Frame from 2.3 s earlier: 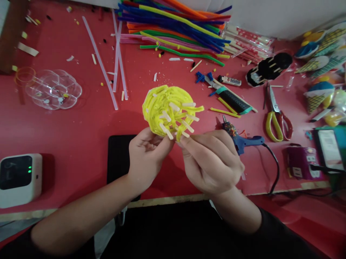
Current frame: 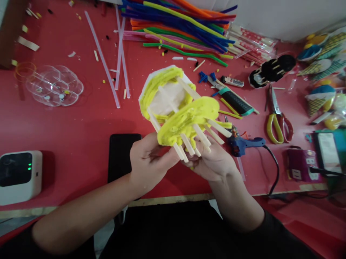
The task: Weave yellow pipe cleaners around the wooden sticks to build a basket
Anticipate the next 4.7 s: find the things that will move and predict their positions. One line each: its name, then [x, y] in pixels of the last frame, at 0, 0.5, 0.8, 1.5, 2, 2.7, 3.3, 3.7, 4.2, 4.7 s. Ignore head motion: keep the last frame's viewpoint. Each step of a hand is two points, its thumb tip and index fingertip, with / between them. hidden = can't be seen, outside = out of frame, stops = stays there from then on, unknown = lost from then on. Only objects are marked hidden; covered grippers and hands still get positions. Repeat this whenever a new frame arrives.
yellow pipe cleaner basket with wooden sticks: [178, 109] [173, 107] [171, 106] [176, 108] [177, 112] stops
left hand: [180, 145]/[179, 145] [182, 140]/[180, 136] [180, 136]/[185, 133] [184, 140]/[194, 138] [182, 132]/[184, 136] [184, 129]/[178, 134] [188, 131]/[180, 138] [185, 132]/[179, 137] [182, 129]/[178, 134] [185, 130]/[183, 131]
right hand: [189, 145]/[190, 152] [185, 143]/[188, 142] [186, 137]/[192, 143] [185, 135]/[193, 144] [182, 133]/[190, 136] [188, 135]/[183, 138] [188, 136]/[181, 136] [187, 141]/[189, 146] [189, 138]/[184, 141] [192, 133]/[188, 136]

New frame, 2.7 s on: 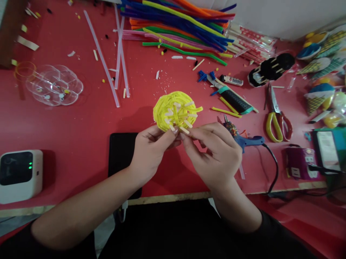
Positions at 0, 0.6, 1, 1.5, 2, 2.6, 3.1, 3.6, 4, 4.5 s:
yellow pipe cleaner basket with wooden sticks: [175, 112] [177, 114] [178, 113] [176, 113] [175, 113] [178, 113] [188, 110] [202, 108] [227, 94] [203, 103]
left hand: [183, 127]/[177, 132] [187, 129]/[180, 137] [184, 131]/[178, 136] [181, 127]/[177, 132] [184, 129]/[182, 129] [184, 129]/[183, 131] [191, 142]/[181, 139] [184, 140]/[180, 125] [170, 127]/[176, 116] [178, 124]/[171, 127]
right hand: [187, 133]/[182, 137] [187, 135]/[180, 134] [186, 140]/[188, 144] [188, 136]/[183, 139] [191, 131]/[187, 135] [194, 128]/[197, 128] [196, 145]/[203, 145] [201, 138]/[211, 141] [222, 119]/[232, 123] [205, 124]/[210, 127]

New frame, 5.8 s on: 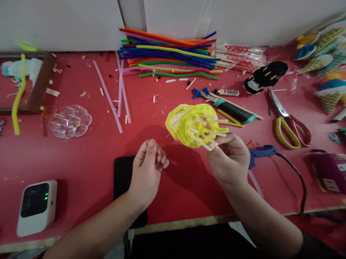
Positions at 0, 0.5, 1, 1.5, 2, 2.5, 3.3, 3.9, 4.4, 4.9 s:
yellow pipe cleaner basket with wooden sticks: [194, 125] [219, 114] [221, 110] [225, 111] [217, 115] [197, 127] [184, 134] stops
left hand: [163, 139]/[158, 157] [149, 128]/[146, 156] [178, 128]/[164, 137] [178, 177]/[184, 144] [174, 108]/[172, 109] [196, 151]/[196, 144] [191, 151]/[188, 152] [195, 161]/[192, 148] [185, 159]/[190, 144] [190, 159]/[190, 146]
right hand: [204, 146]/[212, 147] [223, 138]/[234, 142] [227, 135]/[233, 138] [229, 136]/[237, 139] [224, 139]/[231, 141] [204, 150]/[211, 151] [198, 145]/[199, 147] [196, 155]/[201, 153] [198, 152]/[204, 152] [197, 152]/[204, 153]

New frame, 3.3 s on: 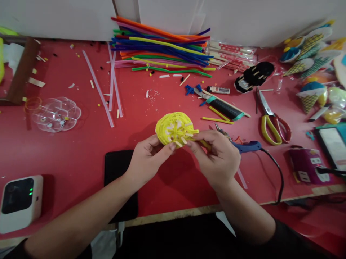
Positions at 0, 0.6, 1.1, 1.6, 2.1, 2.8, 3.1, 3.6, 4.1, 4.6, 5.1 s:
yellow pipe cleaner basket with wooden sticks: [175, 129] [177, 130] [178, 130] [177, 129] [176, 129] [171, 129] [171, 130] [170, 131] [170, 130] [162, 126] [165, 126]
left hand: [181, 145]/[178, 147] [183, 154]/[181, 143] [174, 152]/[180, 139] [179, 152]/[180, 141] [183, 153]/[176, 143] [180, 143]/[176, 142] [182, 146]/[176, 143] [182, 150]/[177, 146] [180, 152]/[173, 150] [176, 145]/[168, 145] [176, 150]/[173, 150]
right hand: [187, 140]/[189, 141] [186, 149]/[190, 148] [188, 146]/[193, 147] [187, 147]/[193, 147] [185, 150]/[192, 148] [186, 145]/[187, 142] [189, 145]/[191, 147] [188, 148]/[192, 151] [185, 151]/[190, 155] [186, 154]/[186, 156] [184, 162]/[187, 158]

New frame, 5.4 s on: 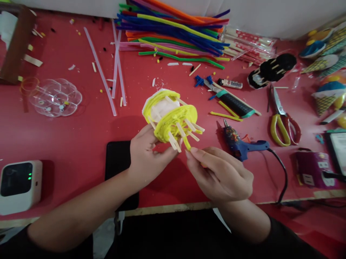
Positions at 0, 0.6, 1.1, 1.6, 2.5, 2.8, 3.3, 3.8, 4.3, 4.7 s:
yellow pipe cleaner basket with wooden sticks: [170, 117] [172, 124] [175, 121] [175, 121] [177, 119] [176, 119] [178, 119] [181, 122] stops
left hand: [180, 140]/[177, 139] [185, 142]/[177, 139] [185, 141]/[178, 137] [186, 138]/[179, 135] [188, 144]/[182, 139] [186, 146]/[181, 141] [185, 151]/[182, 150] [187, 151]/[184, 149] [194, 145]/[182, 146] [192, 145]/[184, 144]
right hand: [193, 149]/[189, 153] [187, 148]/[182, 148] [190, 146]/[177, 137] [191, 143]/[185, 143] [191, 140]/[188, 142] [189, 142]/[188, 142] [191, 142]/[195, 146] [191, 145]/[199, 149] [191, 144]/[186, 141] [194, 144]/[183, 140]

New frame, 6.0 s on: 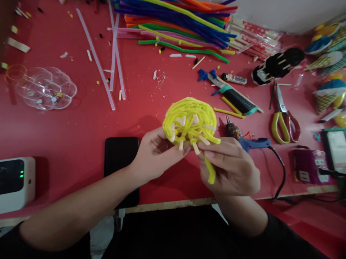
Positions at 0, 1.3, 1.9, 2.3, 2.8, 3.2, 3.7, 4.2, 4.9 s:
yellow pipe cleaner basket with wooden sticks: [190, 122] [192, 121] [191, 122] [187, 122] [183, 123] [196, 115] [195, 113] [192, 112] [183, 113]
left hand: [206, 150]/[185, 149] [204, 163]/[194, 147] [215, 175]/[207, 144] [207, 156]/[197, 140] [196, 139]/[188, 138] [194, 141]/[170, 110] [193, 134]/[186, 132] [192, 133]/[186, 133] [183, 134]/[180, 130]
right hand: [194, 152]/[199, 159] [196, 151]/[198, 161] [202, 145]/[209, 152] [203, 139]/[206, 140] [198, 134]/[201, 135] [204, 133]/[211, 134] [198, 137]/[203, 140] [190, 141]/[198, 144] [200, 139]/[203, 142]

